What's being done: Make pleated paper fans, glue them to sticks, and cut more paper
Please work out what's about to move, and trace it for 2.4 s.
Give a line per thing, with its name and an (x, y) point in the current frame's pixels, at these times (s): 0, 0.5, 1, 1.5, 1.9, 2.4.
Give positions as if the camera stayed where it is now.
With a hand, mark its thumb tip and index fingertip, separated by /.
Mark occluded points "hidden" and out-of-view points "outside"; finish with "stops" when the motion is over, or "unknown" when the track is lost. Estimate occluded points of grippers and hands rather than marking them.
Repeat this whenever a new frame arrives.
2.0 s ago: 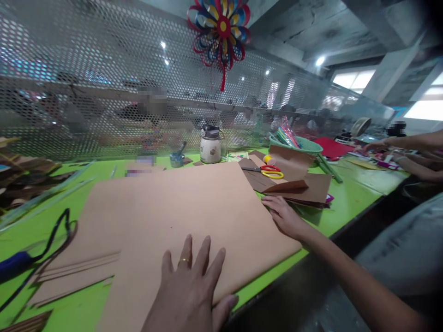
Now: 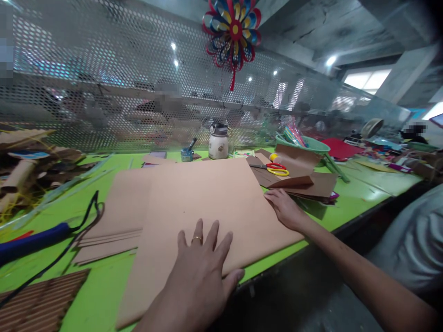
left hand: (238, 268)/(231, 235) (240, 268)/(232, 236) (245, 278)/(232, 240) (222, 276)/(205, 245) (188, 271)/(177, 241) (187, 268)/(178, 241)

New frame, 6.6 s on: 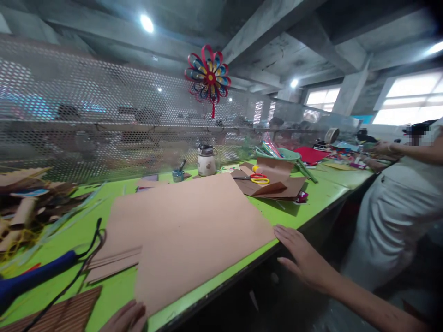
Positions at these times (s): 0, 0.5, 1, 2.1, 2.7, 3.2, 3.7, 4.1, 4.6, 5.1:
tan paper sheet: (194, 231) (182, 228) (181, 227) (185, 231) (183, 231) (185, 231) (183, 232) (185, 233) (187, 233) (188, 232)
red and black utility knife: hidden (232, 189) (238, 191) (256, 205) (288, 233) (298, 243) (300, 246) (299, 251) (289, 259) (270, 272)
right hand: (279, 257)/(272, 234) (263, 228)/(257, 221) (230, 189)/(232, 186) (265, 208)/(258, 206) (298, 236)/(284, 232) (304, 247)/(288, 239) (312, 254)/(295, 243) (309, 258)/(291, 247) (294, 265)/(277, 253) (280, 279)/(263, 266)

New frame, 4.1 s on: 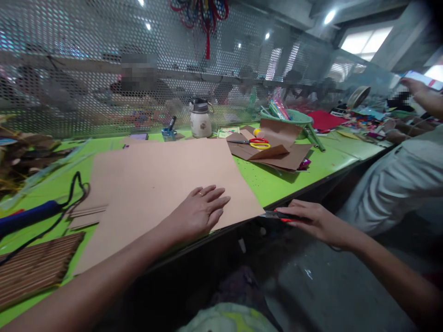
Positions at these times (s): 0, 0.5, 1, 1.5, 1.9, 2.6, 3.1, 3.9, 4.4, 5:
tan paper sheet: (170, 192) (171, 193) (171, 193) (193, 184) (198, 184) (195, 184) (196, 186) (196, 189) (195, 189) (191, 190)
red and black utility knife: (282, 216) (269, 223) (247, 233) (269, 226) (274, 221) (252, 233) (222, 250) (175, 275) (165, 292) (247, 178)
left hand: (222, 210)/(229, 199) (222, 211)/(230, 199) (222, 210)/(230, 200) (244, 203)/(244, 201) (215, 199)/(218, 201) (207, 209)/(214, 204) (207, 209)/(214, 206) (204, 210)/(210, 210) stops
right hand: (292, 222)/(276, 211) (275, 227)/(260, 216) (258, 239)/(243, 226) (277, 232)/(262, 219) (281, 227)/(266, 215) (264, 237)/(249, 225) (238, 254)/(220, 241) (196, 279)/(179, 265) (192, 299)/(171, 287) (250, 187)/(244, 171)

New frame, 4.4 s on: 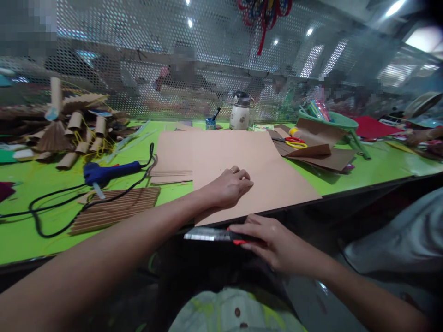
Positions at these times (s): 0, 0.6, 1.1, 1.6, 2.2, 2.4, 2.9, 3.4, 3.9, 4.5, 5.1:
tan paper sheet: (242, 169) (240, 168) (241, 179) (245, 187) (249, 190) (254, 191) (245, 196) (254, 210) (252, 200) (243, 186) (246, 147)
tan paper sheet: hidden hidden hidden (235, 143) (257, 132) (266, 131) (288, 127) (310, 123) (320, 121) stops
red and black utility knife: (228, 237) (300, 162) (276, 136) (279, 143) (307, 117) (310, 115) (318, 111) (325, 107) (264, 146) (287, 148) (287, 148)
left hand: (250, 188)/(252, 190) (251, 185)/(252, 189) (243, 185)/(241, 173) (241, 177)/(231, 175) (232, 163)/(221, 173) (232, 165)/(223, 176) (229, 168)/(222, 177) (238, 178)/(230, 184) (232, 170)/(226, 178) (226, 155)/(218, 163) (204, 122)/(199, 131)
right hand: (245, 250)/(227, 237) (300, 172)/(291, 158) (273, 141)/(272, 136) (271, 146)/(272, 141) (291, 119)/(295, 116) unknown

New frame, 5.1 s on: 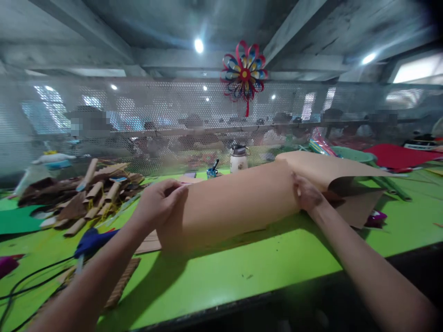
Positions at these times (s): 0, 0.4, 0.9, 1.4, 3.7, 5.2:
tan paper sheet: (232, 207) (227, 193) (259, 194) (269, 230) (230, 221) (245, 215)
left hand: (186, 190)/(184, 196) (178, 191)/(177, 195) (186, 189)/(190, 190) (193, 208)/(195, 195) (210, 212)/(211, 209) (221, 225)/(215, 234)
right hand: (288, 173)/(278, 179) (282, 181)/(275, 172) unknown

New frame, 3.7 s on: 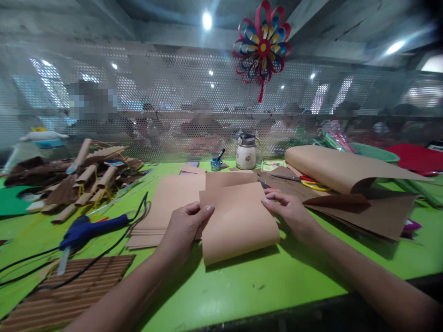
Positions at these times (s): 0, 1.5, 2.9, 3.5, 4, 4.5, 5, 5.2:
tan paper sheet: (239, 219) (259, 215) (226, 258) (224, 255) (225, 244) (234, 204) (230, 212) (230, 213)
left hand: (217, 208)/(217, 204) (230, 225)/(222, 235) (219, 210)/(217, 227) (216, 220)/(213, 227) (223, 208)/(209, 221) (238, 220)/(230, 200) (234, 228)/(224, 205) (235, 233)/(226, 206)
right hand: (262, 200)/(265, 207) (284, 188)/(283, 181) (270, 292)/(249, 294) outside (223, 245)/(219, 226) (239, 228)/(234, 201) (230, 234)/(232, 210) (230, 231)/(234, 207)

